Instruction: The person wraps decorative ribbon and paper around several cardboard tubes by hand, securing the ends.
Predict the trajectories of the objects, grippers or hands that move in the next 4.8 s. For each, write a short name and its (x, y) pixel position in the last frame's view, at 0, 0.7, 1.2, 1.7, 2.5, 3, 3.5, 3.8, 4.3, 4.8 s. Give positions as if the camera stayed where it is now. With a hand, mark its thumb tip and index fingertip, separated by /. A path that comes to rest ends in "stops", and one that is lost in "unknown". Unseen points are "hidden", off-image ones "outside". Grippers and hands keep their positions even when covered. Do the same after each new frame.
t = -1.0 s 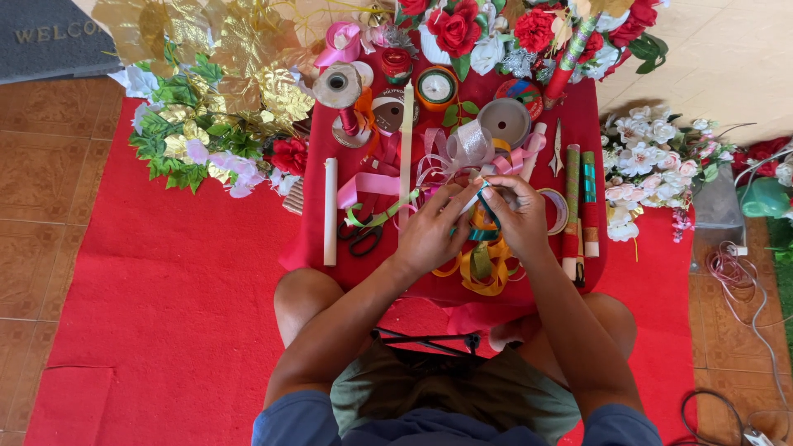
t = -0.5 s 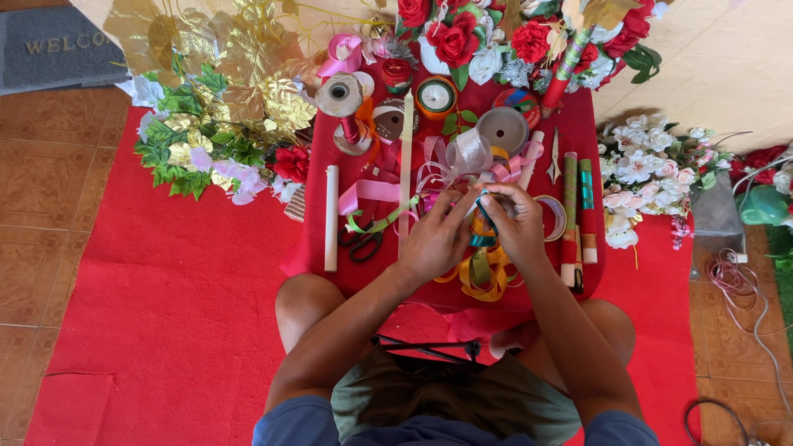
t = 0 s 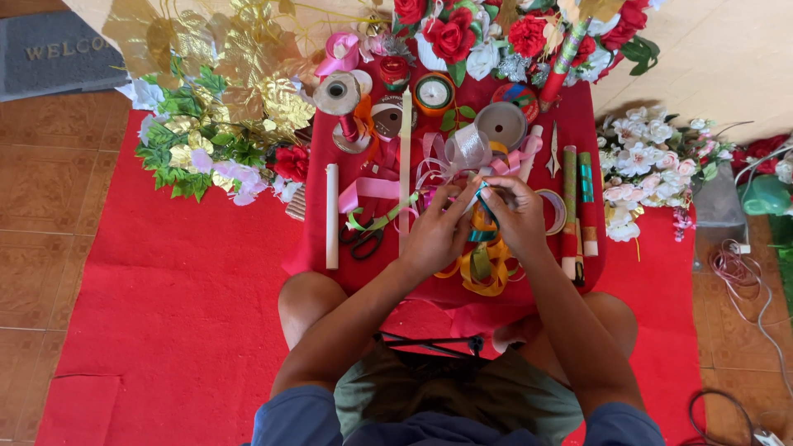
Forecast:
white cardboard tube: (466, 209) (440, 199) (426, 224) (421, 223) (409, 213) (413, 205) (421, 200) (425, 204) (438, 192) (448, 210)
shiny teal ribbon: (486, 217) (472, 188) (471, 187) (466, 189) (459, 183) (463, 186) (467, 189) (466, 192) (462, 208) (469, 230)
left hand: (466, 215)/(478, 178) (451, 199)/(447, 161) (440, 193)/(438, 156) (432, 190)/(433, 152) (420, 174)/(413, 142) (432, 181)/(425, 153) (428, 179)/(431, 161) (438, 186)/(437, 165) (451, 196)/(452, 172) (464, 216)/(470, 195)
right hand: (485, 190)/(487, 180) (477, 200)/(477, 199) (485, 199)/(481, 205) (480, 201)/(479, 214) (485, 202)/(481, 210) (486, 201)/(483, 208) (487, 200)/(483, 205) (484, 203)/(482, 209) (473, 220)/(479, 193) (481, 209)/(486, 197)

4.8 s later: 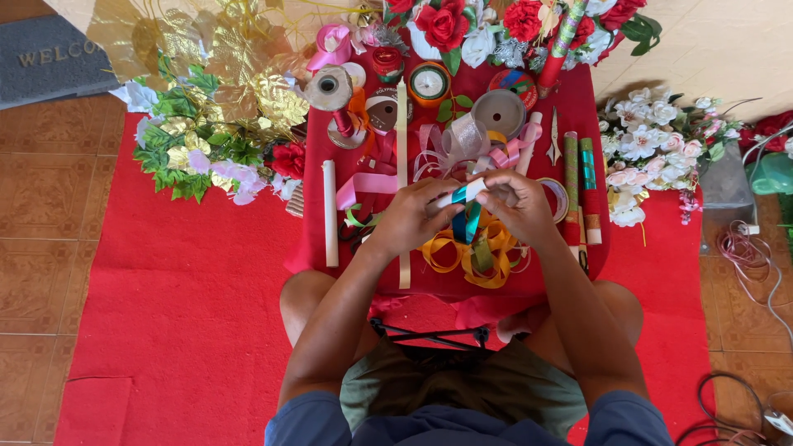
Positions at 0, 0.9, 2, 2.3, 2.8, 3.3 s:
white cardboard tube: (444, 201) (447, 202) (392, 201) (390, 195) (396, 189) (403, 184)
shiny teal ribbon: (466, 221) (464, 216) (437, 182) (446, 179) stops
left hand: (460, 207)/(465, 185) (463, 207)/(467, 185) (391, 155)/(406, 158) (401, 162)/(408, 150) (402, 159)/(409, 148) (408, 161)/(414, 158)
right hand: (477, 198)/(482, 186) (481, 186)/(485, 195) (474, 200)/(472, 204) (489, 196)/(489, 199) stops

